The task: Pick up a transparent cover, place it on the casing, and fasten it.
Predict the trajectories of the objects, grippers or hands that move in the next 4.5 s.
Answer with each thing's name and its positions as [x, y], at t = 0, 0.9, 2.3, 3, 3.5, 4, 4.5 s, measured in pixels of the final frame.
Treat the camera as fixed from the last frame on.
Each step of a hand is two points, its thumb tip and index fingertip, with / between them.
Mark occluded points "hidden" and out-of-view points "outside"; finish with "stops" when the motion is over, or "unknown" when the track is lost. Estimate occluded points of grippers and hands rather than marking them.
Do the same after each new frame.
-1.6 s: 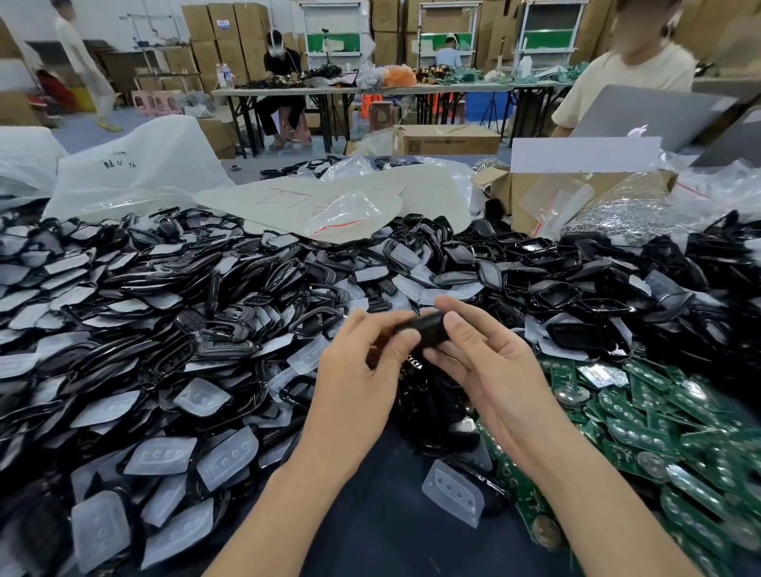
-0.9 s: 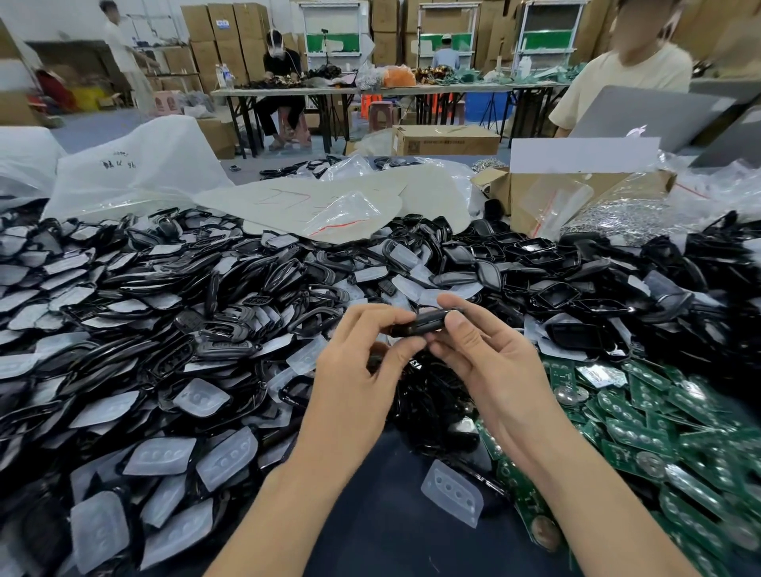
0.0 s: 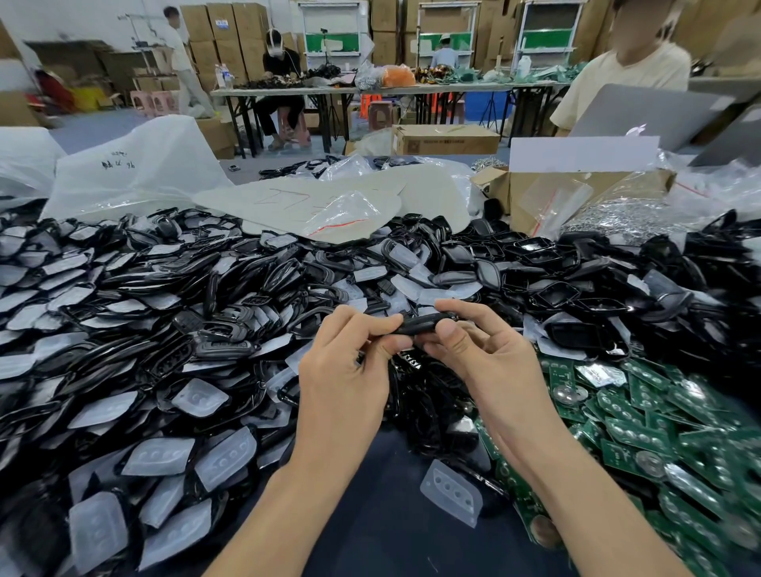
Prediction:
left hand: [385, 339]/[398, 324] [413, 331]/[422, 311] [419, 332]/[429, 312] [398, 326]/[408, 306] [410, 330]/[420, 311] [405, 332]/[420, 316] [400, 333]/[418, 308]
right hand: [442, 321]/[433, 302] [444, 320]/[461, 311] [433, 320]/[441, 315] [423, 335]/[433, 324] [423, 337]/[434, 329] [422, 336]/[432, 334] [437, 329]/[446, 325]

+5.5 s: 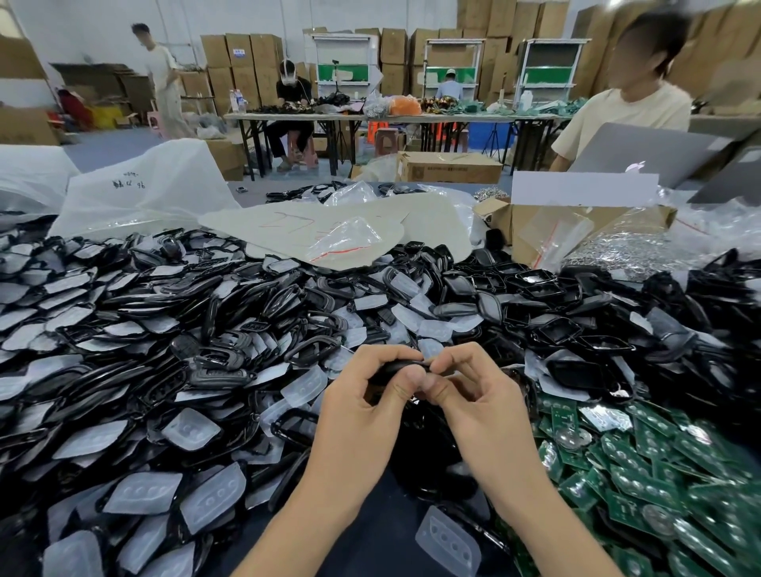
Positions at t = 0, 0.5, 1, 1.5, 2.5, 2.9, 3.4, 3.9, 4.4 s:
black key fob: [402, 371] [404, 375] [410, 366] [407, 366] [394, 372] [399, 368] [420, 366] [412, 365] [423, 367]
left hand: [419, 370]/[426, 360] [418, 380]/[424, 370] [420, 374]/[426, 355] [418, 371]/[426, 356] [408, 358]/[421, 359] [393, 355]/[413, 344] [414, 354]/[424, 356] [408, 368]/[419, 355] [420, 369]/[429, 356]
right hand: [418, 375]/[428, 375] [423, 380]/[432, 377] [435, 371]/[446, 371] [428, 366]/[437, 365] [412, 382]/[422, 373] [416, 375]/[425, 359] [423, 368]/[430, 357] [427, 372]/[436, 358] [436, 370]/[449, 358]

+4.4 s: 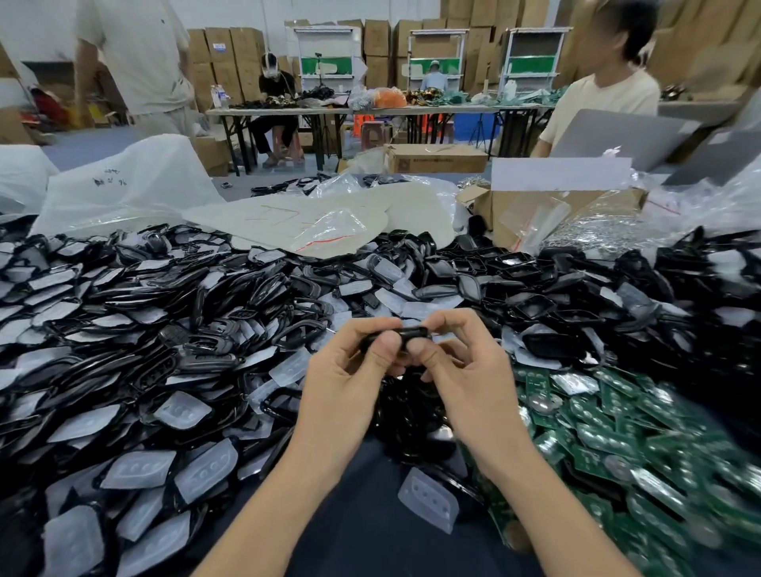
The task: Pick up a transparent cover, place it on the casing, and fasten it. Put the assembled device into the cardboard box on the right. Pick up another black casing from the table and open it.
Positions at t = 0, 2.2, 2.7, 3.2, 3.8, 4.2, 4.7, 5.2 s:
black casing half: hidden hidden hidden hidden hidden hidden [526, 331] [532, 311]
green circuit board: hidden hidden hidden hidden hidden hidden [482, 413] [447, 361]
left hand: [394, 339]/[404, 328] [393, 342]/[402, 322] [361, 325]/[376, 307] [435, 380]/[448, 364] [545, 543]/[547, 466] [511, 481]/[514, 459] [476, 419]/[478, 410] [446, 370]/[452, 368]

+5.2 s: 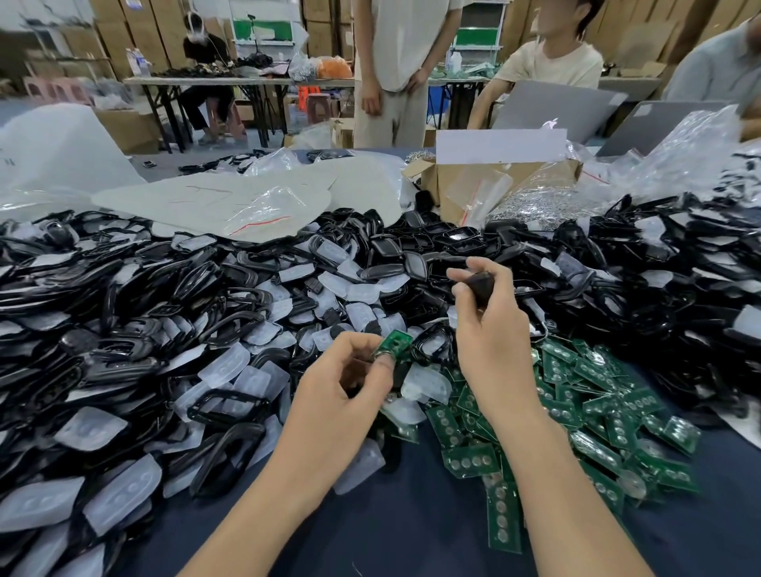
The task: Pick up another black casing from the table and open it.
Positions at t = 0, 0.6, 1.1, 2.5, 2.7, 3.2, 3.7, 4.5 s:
black casing half: [478, 288] [448, 312] [438, 309] [406, 310] [403, 309] [377, 326] [369, 326] [363, 322]
green circuit board: [391, 347] [376, 327] [368, 321] [346, 314] [358, 328] stops
left hand: [391, 358]/[396, 355] [369, 336]/[382, 329] [354, 335]/[367, 322] [355, 328]/[347, 302] [341, 320]/[352, 318] [343, 326]/[352, 327] [347, 330]/[353, 334] [340, 330]/[349, 330]
right hand: [463, 285]/[462, 262] [447, 279]/[428, 275] [438, 281]/[402, 277] [397, 322]/[385, 281] [392, 317]/[388, 288] [385, 322]/[367, 298] [382, 328]/[360, 303] [378, 331]/[357, 303]

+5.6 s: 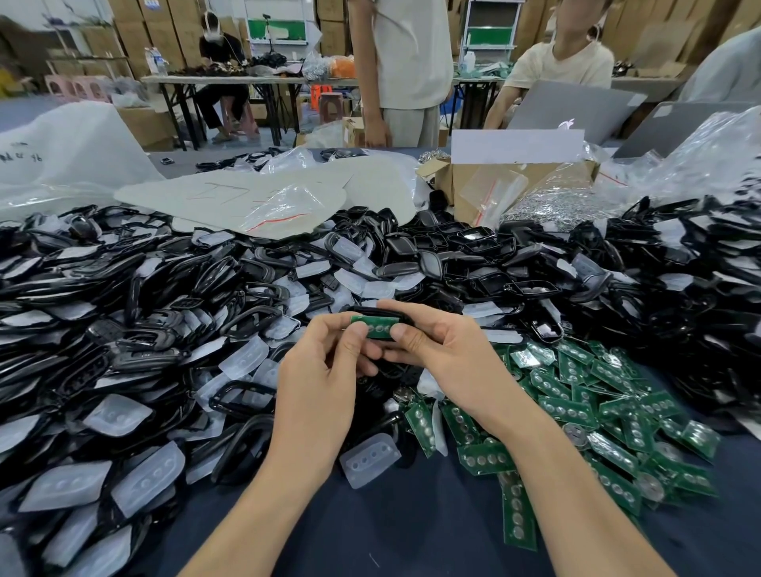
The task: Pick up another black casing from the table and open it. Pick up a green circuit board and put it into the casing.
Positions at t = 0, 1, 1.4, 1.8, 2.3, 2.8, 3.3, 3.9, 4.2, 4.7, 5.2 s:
black casing half: [380, 320] [380, 321] [379, 323] [381, 323] [315, 462] [299, 514] stops
green circuit board: [376, 327] [376, 329] [376, 328] [379, 325] [310, 458] [304, 512] stops
black cover with translucent pad: hidden hidden hidden hidden hidden hidden hidden hidden hidden outside [343, 302]
left hand: [357, 325]/[367, 325] [361, 324]/[357, 333] [362, 319]/[362, 315] [365, 323]/[364, 333] [286, 451]/[283, 453] [286, 495]/[267, 491] [3, 319]/[16, 330] outside outside outside [343, 288]/[341, 280]
right hand: [395, 330]/[377, 303] [393, 331]/[372, 306] [391, 330]/[373, 305] [387, 326]/[375, 307] [305, 430]/[297, 430] [196, 411]/[189, 402] [81, 314]/[75, 307] [25, 240]/[12, 249] [42, 244]/[32, 237] [146, 198]/[138, 170] [351, 281]/[331, 297]

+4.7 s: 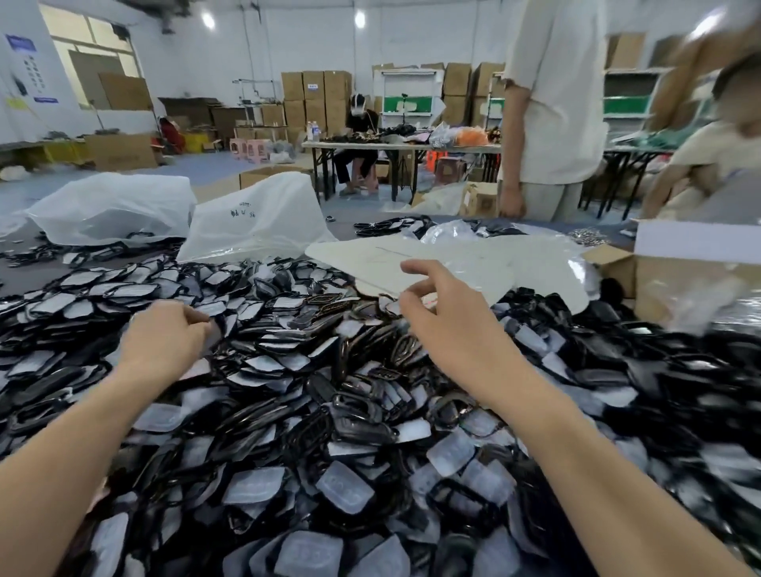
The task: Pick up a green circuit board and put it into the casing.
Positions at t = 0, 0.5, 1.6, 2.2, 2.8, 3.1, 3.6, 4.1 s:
black cover with translucent pad: [209, 333] [606, 433] [649, 463] [651, 467] [642, 463] [628, 468] [629, 467] [649, 466]
left hand: [205, 329]/[210, 327] [600, 414]/[606, 408] [629, 450]/[668, 438] [656, 460]/[669, 440] [615, 450]/[663, 442] [613, 438]/[624, 435] [606, 438]/[636, 430] [626, 454]/[664, 445]
right hand: [406, 288]/[398, 261] [616, 412]/[596, 427] [653, 456]/[636, 442] [651, 459]/[637, 447] [637, 451]/[634, 455] [622, 469]/[632, 474] [618, 483]/[634, 486] [659, 469]/[632, 449]

